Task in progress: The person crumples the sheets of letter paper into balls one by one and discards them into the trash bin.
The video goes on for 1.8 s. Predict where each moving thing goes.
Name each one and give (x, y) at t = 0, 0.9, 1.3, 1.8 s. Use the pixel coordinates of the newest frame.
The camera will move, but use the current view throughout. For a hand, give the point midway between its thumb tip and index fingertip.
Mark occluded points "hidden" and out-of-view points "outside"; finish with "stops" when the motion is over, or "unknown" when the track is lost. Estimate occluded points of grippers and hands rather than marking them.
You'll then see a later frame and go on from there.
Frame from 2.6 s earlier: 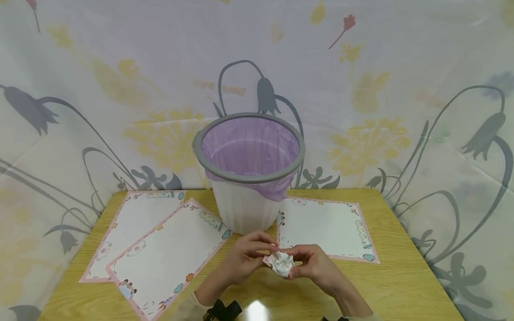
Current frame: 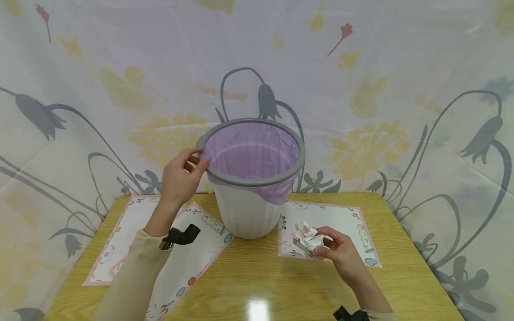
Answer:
crumpled white paper ball: (308, 239) (339, 188) (334, 156) (303, 124)
right hand: (314, 240) (346, 190) (340, 157) (309, 122)

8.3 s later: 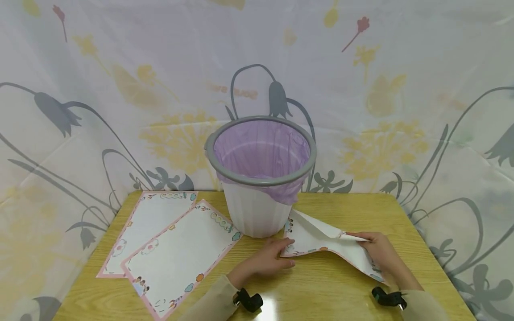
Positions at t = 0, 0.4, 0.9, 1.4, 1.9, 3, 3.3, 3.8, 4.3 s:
pink-bordered white letter paper: (331, 241) (334, 243) (333, 237) (332, 243) (325, 253) (316, 252) (316, 251) (315, 247) (312, 248)
left hand: (297, 250) (297, 245) (293, 238) (293, 235) (307, 237) (316, 235) (315, 232) stops
right hand: (353, 236) (360, 236) (361, 232) (355, 232) (335, 233) (317, 237) (320, 233) (316, 235) (313, 234)

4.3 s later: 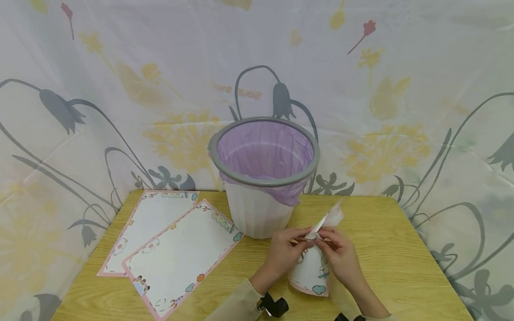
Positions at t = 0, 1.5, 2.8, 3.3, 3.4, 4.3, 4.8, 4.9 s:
pink-bordered white letter paper: (314, 250) (314, 235) (313, 259) (310, 256) (310, 255) (308, 250) (315, 249) (315, 249)
left hand: (315, 234) (308, 234) (317, 246) (317, 246) (315, 245) (308, 240) (315, 246) (316, 246)
right hand: (315, 236) (326, 235) (319, 239) (316, 238) (315, 238) (311, 245) (321, 243) (321, 243)

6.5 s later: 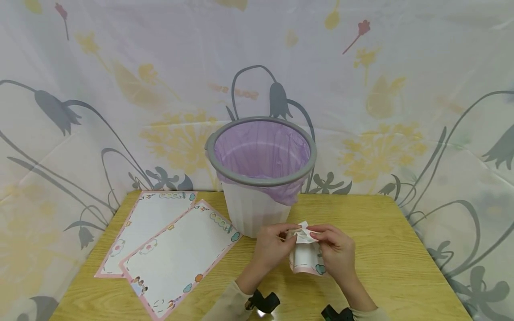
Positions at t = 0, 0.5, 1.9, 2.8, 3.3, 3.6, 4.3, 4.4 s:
right hand: (314, 234) (311, 233) (308, 235) (302, 235) (305, 228) (306, 229) (302, 232) (303, 232)

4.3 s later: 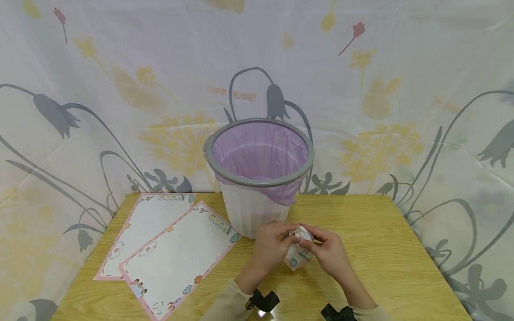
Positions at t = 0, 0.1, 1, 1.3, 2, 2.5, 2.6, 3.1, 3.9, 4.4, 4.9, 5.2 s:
pink-bordered white letter paper: (299, 246) (299, 246) (298, 246) (298, 247) (299, 248) (299, 249) (299, 247) (299, 242) (301, 233) (296, 237) (297, 242) (299, 242)
left hand: (302, 231) (302, 231) (297, 236) (298, 234) (296, 235) (296, 236) (293, 233) (295, 226) (295, 246) (297, 236) (300, 234) (300, 231)
right hand: (301, 232) (302, 232) (306, 231) (307, 236) (308, 240) (308, 242) (308, 241) (310, 235) (313, 230) (299, 237) (299, 243) (302, 242)

